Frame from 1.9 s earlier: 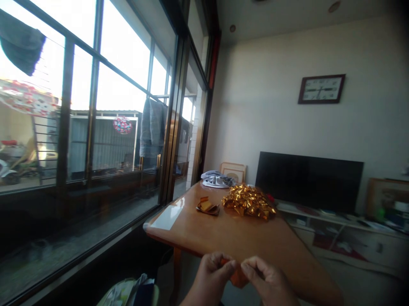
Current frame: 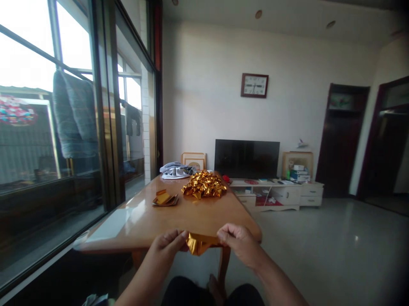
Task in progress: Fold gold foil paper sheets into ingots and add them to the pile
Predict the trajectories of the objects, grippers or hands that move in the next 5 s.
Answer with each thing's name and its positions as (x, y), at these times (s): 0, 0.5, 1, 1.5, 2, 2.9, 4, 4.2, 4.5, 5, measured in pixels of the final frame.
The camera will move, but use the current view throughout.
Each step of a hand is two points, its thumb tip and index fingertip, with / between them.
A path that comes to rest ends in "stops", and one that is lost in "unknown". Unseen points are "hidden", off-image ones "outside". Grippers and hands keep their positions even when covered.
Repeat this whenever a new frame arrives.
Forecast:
gold foil paper sheet: (201, 243) (203, 251) (206, 254) (206, 253) (200, 247) (196, 242) (199, 253) (199, 257) (199, 259) (198, 248)
left hand: (190, 233)/(193, 243) (200, 240)/(199, 254) (200, 244)/(198, 248) (194, 240)/(193, 242) (198, 239)/(197, 242) (197, 236)/(195, 243) (194, 237)/(195, 238) (198, 241)/(198, 243) (197, 238)/(197, 247) (192, 234)/(192, 240)
right hand: (219, 232)/(221, 241) (202, 240)/(203, 248) (204, 242)/(205, 250) (206, 239)/(206, 247) (203, 242)/(203, 250) (201, 242)/(202, 250) (201, 242)/(201, 250) (200, 244)/(201, 253) (200, 245)/(201, 253) (202, 241)/(203, 248)

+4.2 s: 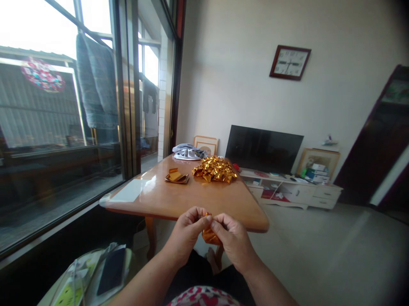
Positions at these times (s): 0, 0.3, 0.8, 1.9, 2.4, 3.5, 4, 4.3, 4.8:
gold foil paper sheet: (210, 232) (210, 234) (210, 224) (212, 225) (214, 228) (218, 218) (219, 217) (219, 221) (215, 227)
left hand: (212, 218)/(210, 220) (210, 216)/(209, 223) (205, 211)/(204, 216) (211, 215)/(208, 220) (218, 219)/(214, 227) (218, 216)/(216, 221) (219, 218)/(217, 223) (220, 219)/(217, 226) (218, 217)/(217, 225)
right hand: (213, 221)/(212, 229) (213, 222)/(212, 229) (215, 219)/(214, 225) (225, 215)/(226, 225) (228, 210)/(226, 221) (222, 211)/(221, 213) (225, 211)/(224, 216) stops

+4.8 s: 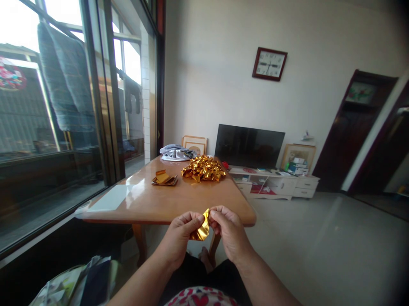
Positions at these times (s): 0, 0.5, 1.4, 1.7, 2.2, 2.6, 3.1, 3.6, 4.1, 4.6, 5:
gold foil paper sheet: (202, 228) (205, 230) (213, 225) (213, 224) (211, 219) (209, 219) (211, 217) (210, 217) (206, 213) stops
left hand: (204, 217)/(204, 226) (207, 220)/(206, 229) (205, 223)/(205, 230) (206, 228)/(207, 230) (204, 221)/(207, 218) (203, 213)/(204, 223) (206, 216)/(207, 218) (205, 216)/(205, 212) (200, 215)/(198, 206) (201, 217)/(201, 209) (199, 217)/(200, 210)
right hand: (213, 212)/(211, 216) (212, 212)/(211, 219) (224, 210)/(224, 218) (225, 210)/(227, 219) (224, 213)/(222, 215) (219, 217)/(219, 217) (220, 218)/(219, 216) (220, 216)/(218, 214) (215, 217)/(214, 209) (216, 218)/(212, 210) (215, 221)/(211, 212)

